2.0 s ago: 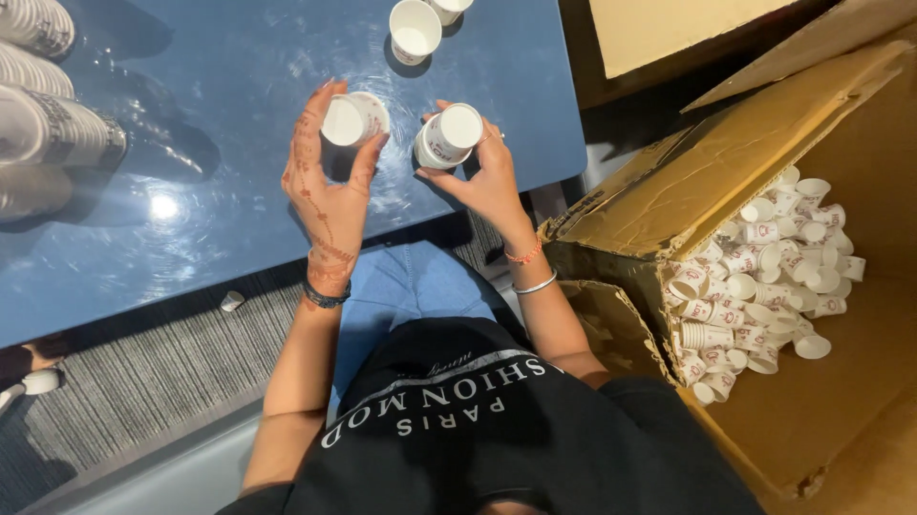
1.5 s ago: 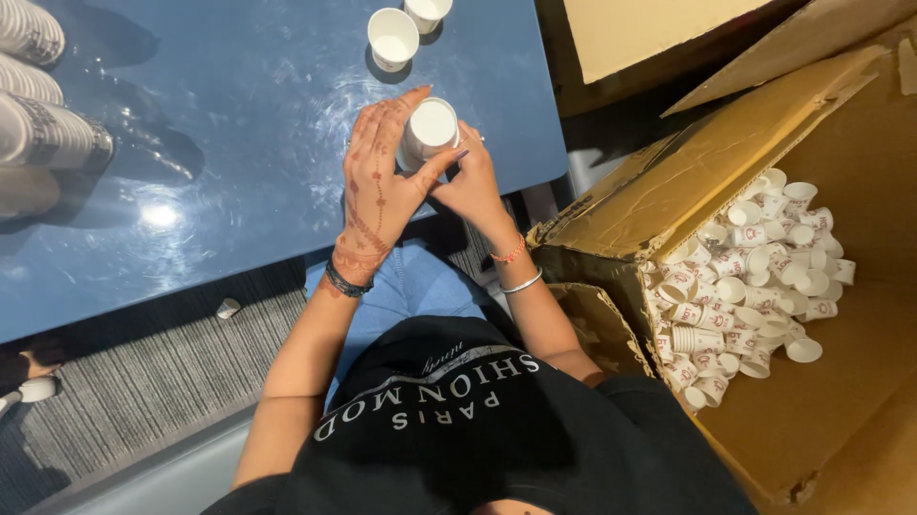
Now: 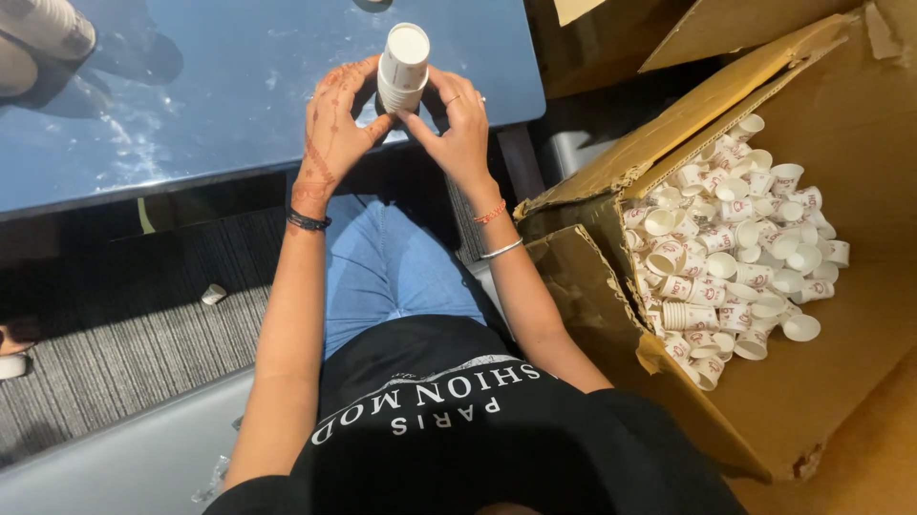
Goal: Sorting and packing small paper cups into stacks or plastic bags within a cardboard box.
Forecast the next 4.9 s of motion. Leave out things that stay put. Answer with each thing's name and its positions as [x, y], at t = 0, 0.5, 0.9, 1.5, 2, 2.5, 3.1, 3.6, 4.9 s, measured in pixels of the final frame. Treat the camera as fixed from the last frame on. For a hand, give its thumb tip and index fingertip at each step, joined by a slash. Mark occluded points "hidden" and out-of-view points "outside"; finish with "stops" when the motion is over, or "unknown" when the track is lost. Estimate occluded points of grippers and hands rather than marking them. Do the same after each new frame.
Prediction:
stack of white paper cups: [403, 72] [407, 81] [408, 88] [408, 103] [404, 99] [395, 86] [384, 77] [382, 52] [368, 94]
white paper cup with red print: outside outside outside outside outside outside outside outside [389, 92]
white paper cup with red print: hidden hidden hidden hidden hidden [446, 2] [400, 33] [395, 59] hidden
left hand: [391, 118]/[379, 63] [399, 123]/[383, 68] [398, 128]/[383, 75] [407, 148]/[389, 92] [401, 138]/[384, 85] [397, 131]/[381, 77] [395, 122]/[380, 72] [396, 116]/[363, 33] [393, 136]/[374, 85]
right hand: [404, 114]/[425, 69] [411, 125]/[429, 81] [416, 131]/[431, 91] [418, 148]/[430, 109] [422, 43]/[427, 12] [420, 6]/outside [409, 78]/[403, 12] outside [391, 103]/[371, 48]

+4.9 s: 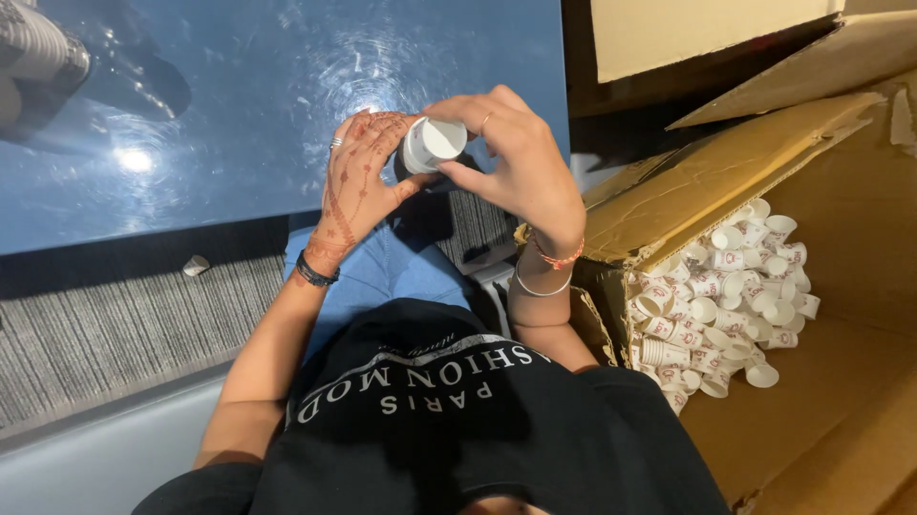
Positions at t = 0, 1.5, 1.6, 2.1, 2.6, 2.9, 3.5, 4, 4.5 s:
stack of white paper cups: [417, 153] [445, 114] [434, 109] [426, 102] [467, 116] [513, 109] stops
white paper cup with red print: hidden hidden hidden hidden hidden [691, 260] [766, 261] [628, 263] [568, 106]
white paper cup with red print: hidden hidden hidden hidden hidden [676, 284] [746, 304] [628, 332] [622, 248]
white paper cup with red print: hidden hidden hidden hidden hidden hidden [782, 292] [658, 308] [659, 237]
left hand: [431, 176]/[419, 121] [384, 140]/[346, 72] [374, 143]/[336, 76] [360, 141]/[323, 73] [394, 145]/[360, 71] [402, 155]/[330, 87] [453, 210]/[447, 159] [623, 274]/[613, 221] [589, 139]/[579, 85]
right hand: [442, 167]/[431, 114] [661, 289]/[679, 266] [653, 287]/[665, 238] [652, 287]/[647, 254] [636, 284]/[628, 256] [675, 279]/[688, 247] [757, 300]/[772, 267] [616, 318]/[649, 263] [627, 239]/[663, 211]

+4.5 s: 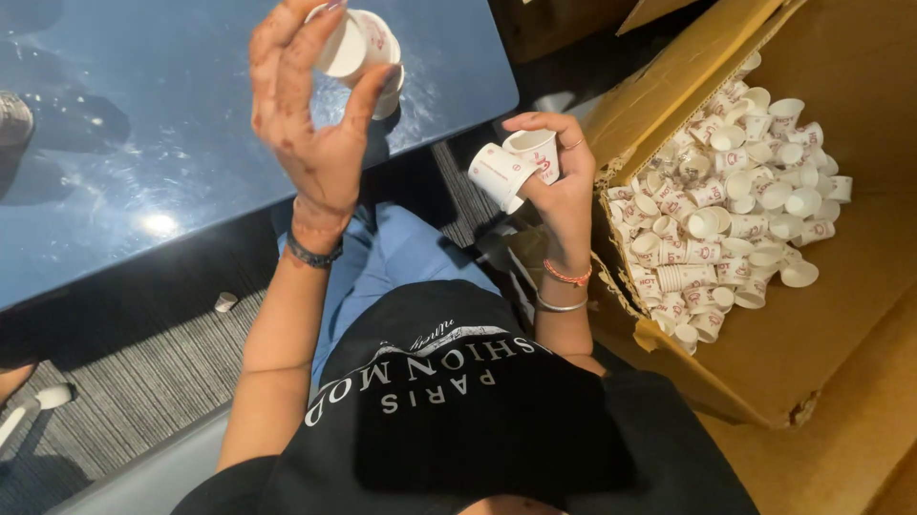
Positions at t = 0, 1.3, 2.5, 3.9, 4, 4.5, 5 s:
stack of white paper cups: [381, 86] [381, 86] [381, 86] [381, 86] [381, 86] [349, 58] [352, 67]
white paper cup with red print: [352, 44] [336, 37] hidden hidden hidden hidden hidden
white paper cup with red print: [502, 175] [466, 153] [289, 32] [332, 40] [332, 40] [349, 35] hidden
white paper cup with red print: [534, 153] [504, 143] [472, 152] [467, 132] [467, 127] [413, 50] [325, 32]
left hand: [398, 71]/[338, 19] [385, 111]/[294, 35] [332, 60]/[254, 16] [383, 96]/[277, 16] [385, 104]/[280, 24] [369, 105]/[319, 52] [367, 107]/[325, 52]
right hand: [507, 164]/[528, 126] [484, 143]/[501, 130] [450, 166]/[461, 107] [460, 153]/[475, 108] [463, 147]/[484, 101] [414, 84]/[437, 16] [345, 46]/[337, 1]

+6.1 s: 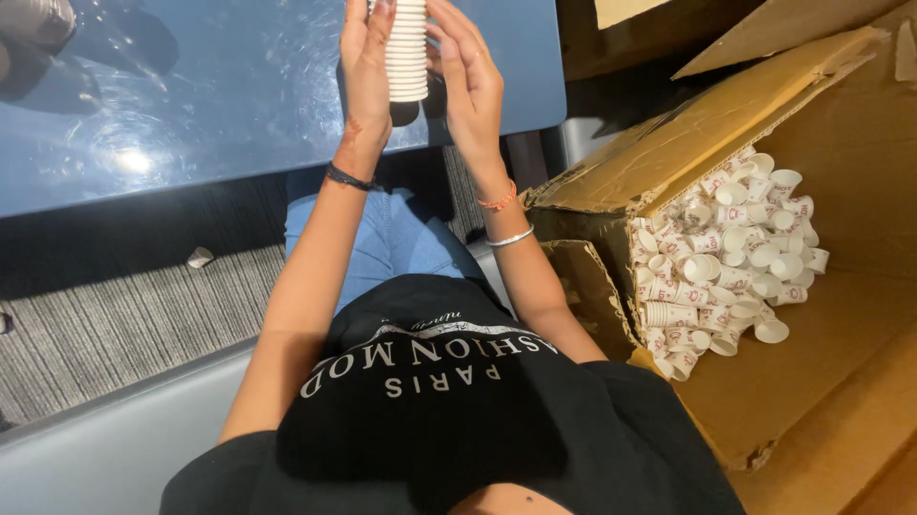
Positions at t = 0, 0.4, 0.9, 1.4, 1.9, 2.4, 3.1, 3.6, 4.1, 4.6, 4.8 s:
stack of white paper cups: [404, 49] [385, 53] stops
left hand: [383, 6]/outside [338, 9]/[392, 21] [341, 14]/[387, 20] [337, 15]/[392, 26] [337, 7]/[393, 27] [338, 9]/[395, 20] [342, 9]/[392, 16] stops
right hand: [446, 45]/[433, 10] [406, 99]/[421, 91] [415, 98]/[423, 92] [412, 97]/[419, 94] [414, 96]/[413, 80] [414, 97]/[414, 83] [417, 96]/[411, 72] [418, 95]/[411, 71] [416, 96]/[410, 61] stops

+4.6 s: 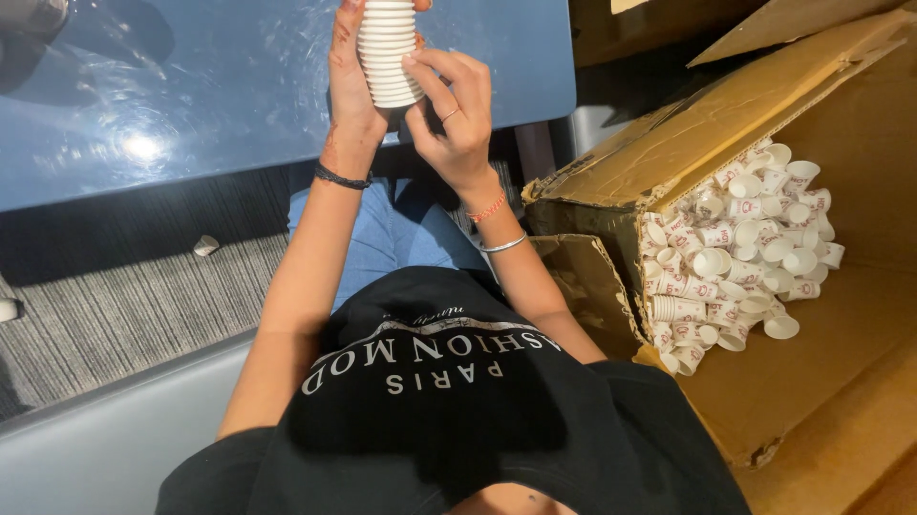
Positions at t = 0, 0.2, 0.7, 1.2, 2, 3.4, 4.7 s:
stack of white paper cups: [390, 53] [390, 52] [392, 53] [391, 53] [397, 53] [399, 53] [413, 44]
left hand: [346, 1]/[395, 3] [346, 0]/[395, 4] [350, 0]/[396, 2] [352, 1]/[398, 3] [359, 3]/[404, 3] [365, 8]/outside [391, 14]/outside
right hand: [416, 96]/[409, 59] [415, 95]/[411, 58] [414, 93]/[408, 48] [414, 96]/[409, 50] [413, 95]/[412, 42] [414, 89]/[412, 20] [423, 122]/[435, 28]

